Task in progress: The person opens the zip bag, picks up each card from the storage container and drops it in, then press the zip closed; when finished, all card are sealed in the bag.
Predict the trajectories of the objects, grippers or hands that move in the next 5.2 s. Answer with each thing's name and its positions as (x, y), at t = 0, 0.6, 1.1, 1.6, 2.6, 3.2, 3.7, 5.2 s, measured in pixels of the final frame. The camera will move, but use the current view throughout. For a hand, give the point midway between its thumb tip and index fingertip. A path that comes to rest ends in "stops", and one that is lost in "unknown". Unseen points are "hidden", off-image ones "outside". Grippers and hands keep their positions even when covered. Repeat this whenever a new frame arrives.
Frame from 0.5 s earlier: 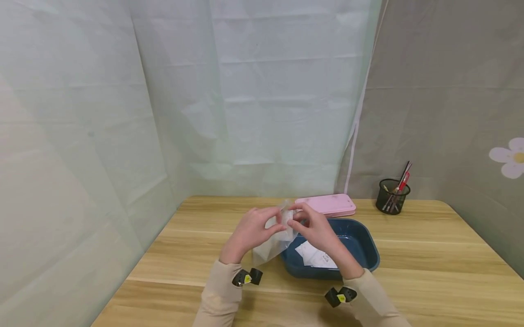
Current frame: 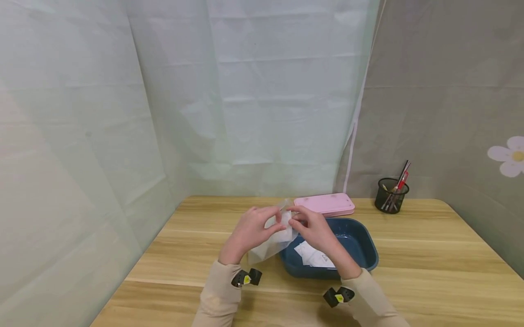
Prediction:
white paper card: (282, 226) (280, 227) (279, 229) (274, 236) hidden hidden hidden hidden
right hand: (279, 217) (278, 217) (278, 218) (278, 223) (285, 214) (296, 207) (295, 221) (311, 257)

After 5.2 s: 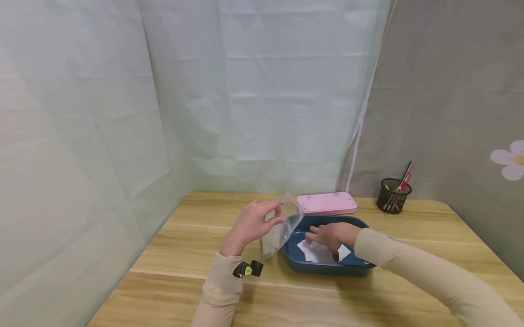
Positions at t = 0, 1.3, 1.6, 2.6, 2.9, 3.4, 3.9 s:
white card with butterfly drawing: (332, 252) (318, 235) (317, 232) (314, 216) (318, 212) (324, 208) (329, 199)
right hand: (314, 254) (303, 224) (302, 221) (310, 205) (314, 202) (323, 197) (329, 195)

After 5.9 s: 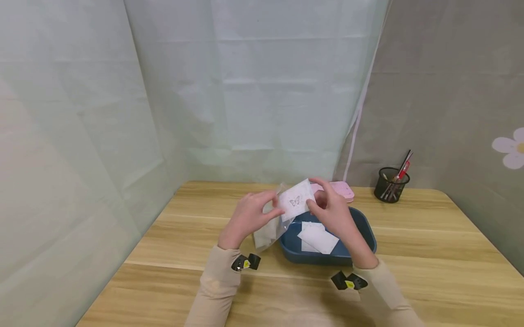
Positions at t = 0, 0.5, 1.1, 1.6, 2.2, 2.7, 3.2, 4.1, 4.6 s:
white card with butterfly drawing: (296, 201) (288, 209) (285, 212) hidden hidden hidden hidden hidden hidden
right hand: (300, 191) (288, 198) (287, 203) (281, 214) (289, 206) (297, 218) (301, 238) (302, 238) (307, 224)

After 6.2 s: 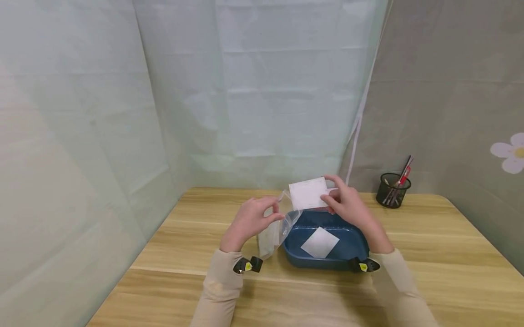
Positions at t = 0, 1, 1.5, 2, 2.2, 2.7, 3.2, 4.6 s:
white paper card: (309, 193) (317, 192) (312, 195) (303, 207) (305, 207) (299, 212) (292, 218) (287, 221)
right hand: (313, 189) (323, 184) (315, 188) (307, 196) (308, 197) (296, 202) (290, 206) (287, 211)

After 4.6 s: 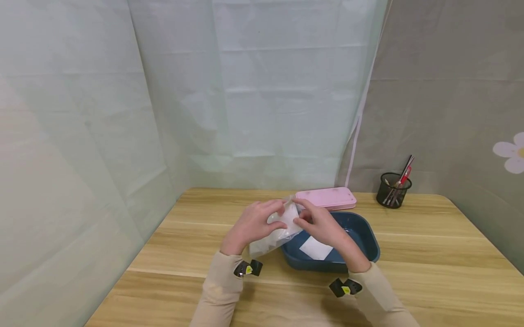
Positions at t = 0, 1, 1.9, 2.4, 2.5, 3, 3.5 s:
right hand: (284, 212) (284, 214) (301, 217) (305, 239) (306, 240) (313, 244) (314, 246)

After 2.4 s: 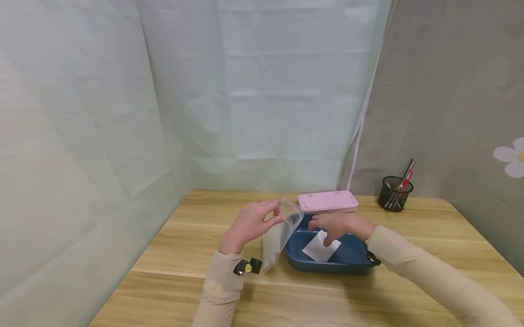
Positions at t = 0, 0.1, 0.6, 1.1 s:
right hand: (309, 240) (309, 242) (316, 245) (317, 248)

